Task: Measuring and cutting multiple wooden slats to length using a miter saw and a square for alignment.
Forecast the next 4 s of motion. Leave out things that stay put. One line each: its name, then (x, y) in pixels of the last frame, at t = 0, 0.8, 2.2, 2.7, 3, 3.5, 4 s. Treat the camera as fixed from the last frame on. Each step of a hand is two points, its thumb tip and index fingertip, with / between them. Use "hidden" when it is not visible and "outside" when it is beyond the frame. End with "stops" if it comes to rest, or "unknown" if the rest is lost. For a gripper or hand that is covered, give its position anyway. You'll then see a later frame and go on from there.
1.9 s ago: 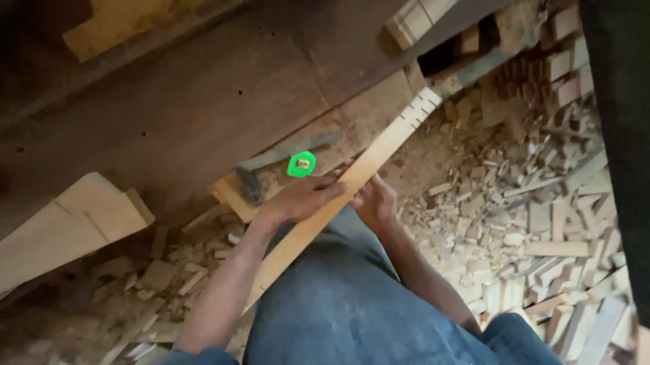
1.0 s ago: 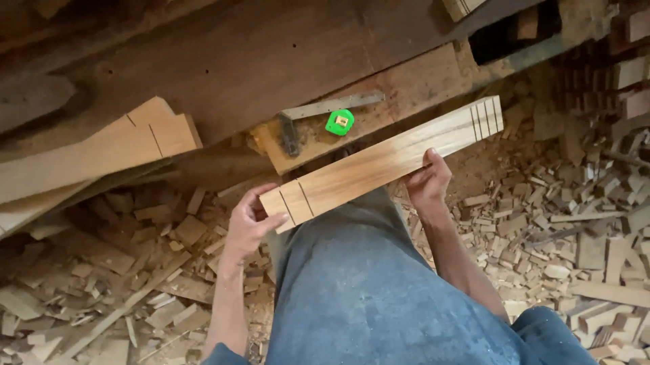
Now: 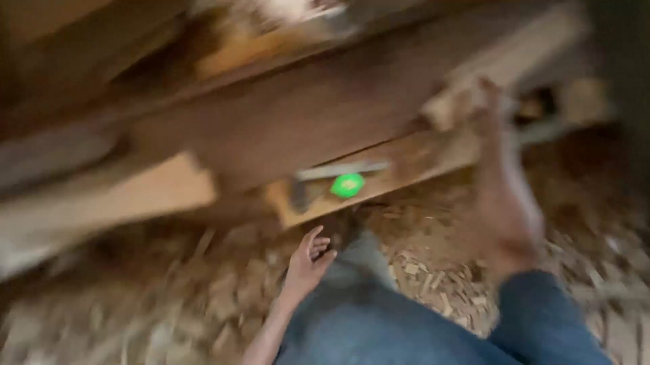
notched wooden slat: (503, 69) (465, 45) stops
notched wooden slat: (107, 198) (149, 188) (263, 75) (257, 82) (256, 83) (257, 85) (274, 85)
left hand: (332, 253)/(321, 228) (190, 190)/(181, 160) (301, 89)/(278, 41) (302, 90)/(280, 44) (303, 91)/(281, 49) (303, 93)/(281, 52) (287, 85)/(296, 49)
right hand: (472, 95)/(484, 83) (428, 174)/(437, 173) unknown

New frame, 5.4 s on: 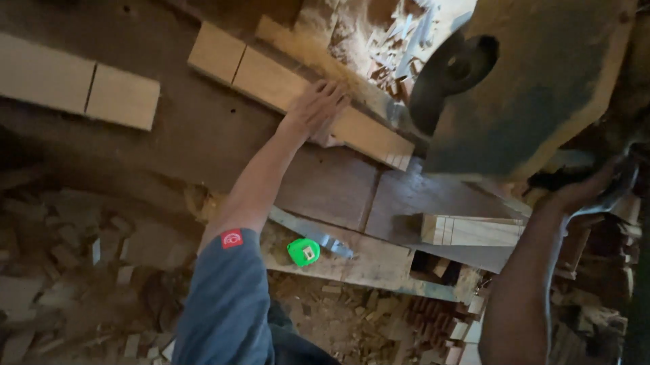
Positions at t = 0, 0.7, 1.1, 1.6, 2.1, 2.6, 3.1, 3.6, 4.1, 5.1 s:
notched wooden slat: (303, 99) (294, 93) (291, 103) (292, 103) (291, 103) (286, 97) (283, 97) (286, 109) (347, 145) (300, 135)
miter saw head with blade guard: (528, 76) (537, 99) (553, 140) (561, 142) (566, 115) (626, 125) (633, 116) (604, 76) (643, 77) (643, 77)
left hand: (336, 126)/(346, 100) (335, 143)/(352, 97) (332, 143)/(353, 89) (331, 148)/(348, 91) (329, 148)/(342, 102) (326, 145)/(335, 102) (317, 141)/(332, 95) (324, 141)/(334, 101) (345, 167)/(361, 117) (308, 179)/(340, 134)
right hand: (617, 161)/(633, 159) (617, 157)/(636, 155) (597, 231)/(619, 229) (593, 270)/(606, 265) (605, 195)/(615, 197) (607, 234)/(626, 231) (602, 267)/(618, 262) (610, 176)/(610, 181) (499, 236)/(499, 212) (459, 197)/(466, 197)

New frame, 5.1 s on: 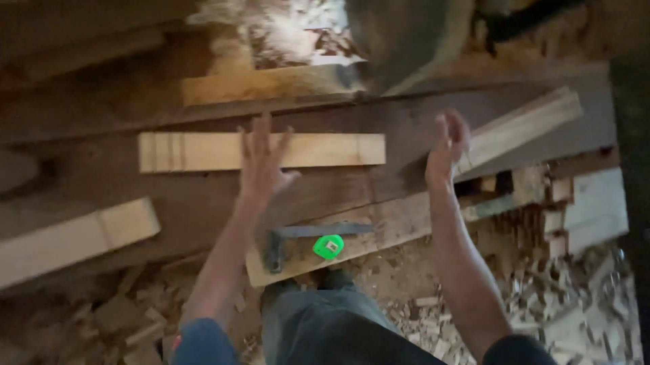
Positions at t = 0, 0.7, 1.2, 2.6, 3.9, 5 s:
notched wooden slat: (262, 151) (257, 131) (253, 126) (244, 128) (249, 163) (247, 127)
miter saw head with blade guard: (411, 30) (488, 18) (449, 84) (336, 145) (368, 110) (361, 113)
left hand: (294, 178)/(291, 131) (300, 143)/(278, 88) (298, 142)/(283, 86) (289, 145)/(270, 97) (293, 155)/(294, 143) (302, 140)/(283, 83)
right hand: (438, 117)/(448, 111) (561, 27)/(565, 25) (588, 116)/(610, 118) (589, 111)/(603, 92) (553, 31)/(539, 19) (600, 147)/(609, 131)

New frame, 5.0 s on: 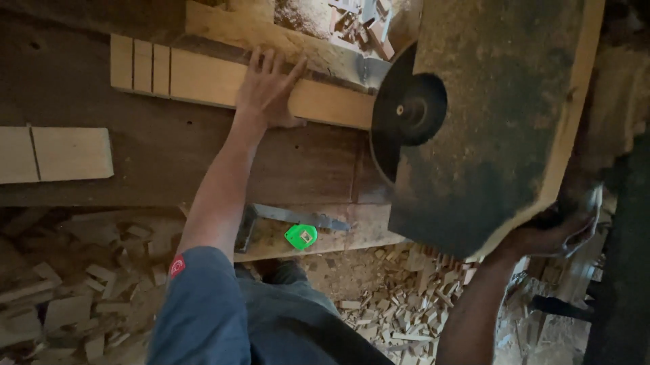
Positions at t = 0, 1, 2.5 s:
miter saw head with blade guard: (487, 127) (502, 49) (503, 46)
left hand: (304, 124)/(307, 55) (286, 105)/(309, 63) (292, 117)/(295, 68)
right hand: (588, 217)/(596, 204) (604, 126)/(613, 108) (623, 109)/(609, 105)

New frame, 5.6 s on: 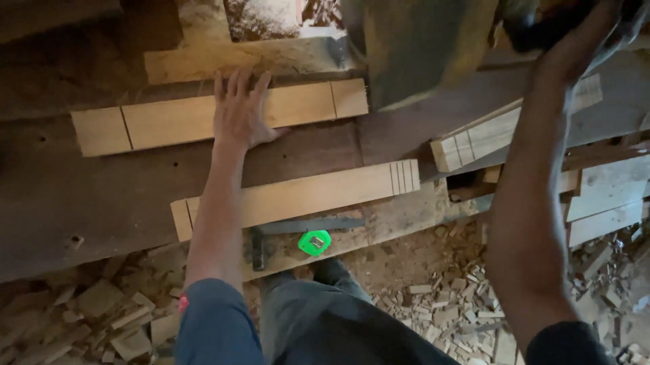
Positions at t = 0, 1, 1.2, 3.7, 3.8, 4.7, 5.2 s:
notched wooden slat: (223, 116) (221, 110) (214, 111) (230, 97) (230, 104) (227, 93) (221, 93)
miter saw head with blade guard: hidden (462, 87) (454, 60) hidden hidden (461, 73) (471, 12)
left hand: (288, 134)/(270, 71) (287, 128)/(270, 79) (288, 128)/(269, 84) (303, 112)/(298, 75) (291, 98)/(286, 63) (301, 109)/(284, 61) (297, 112)/(278, 65)

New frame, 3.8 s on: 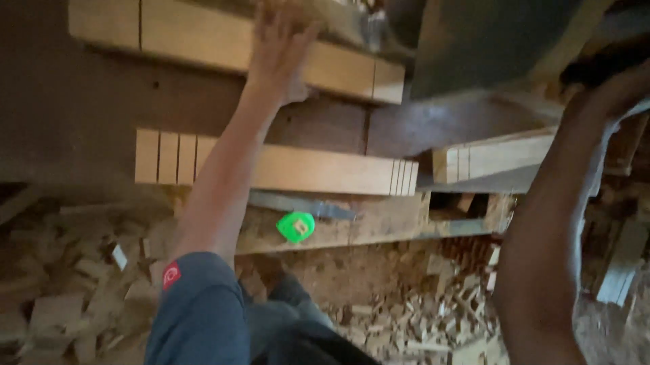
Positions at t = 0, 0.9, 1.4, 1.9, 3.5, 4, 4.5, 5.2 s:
notched wooden slat: (239, 43) (238, 30) (231, 27) (224, 25) outside (214, 65) (257, 27) (260, 21)
miter saw head with blade guard: hidden (520, 72) (518, 26) (534, 50) hidden (509, 43) (518, 56) (535, 81)
left hand: (310, 60)/(320, 16) (316, 77)/(315, 16) (312, 77)/(308, 17) (306, 78)/(302, 16) outside (256, 122)/(198, 53) (308, 81)/(322, 15) (320, 67)/outside

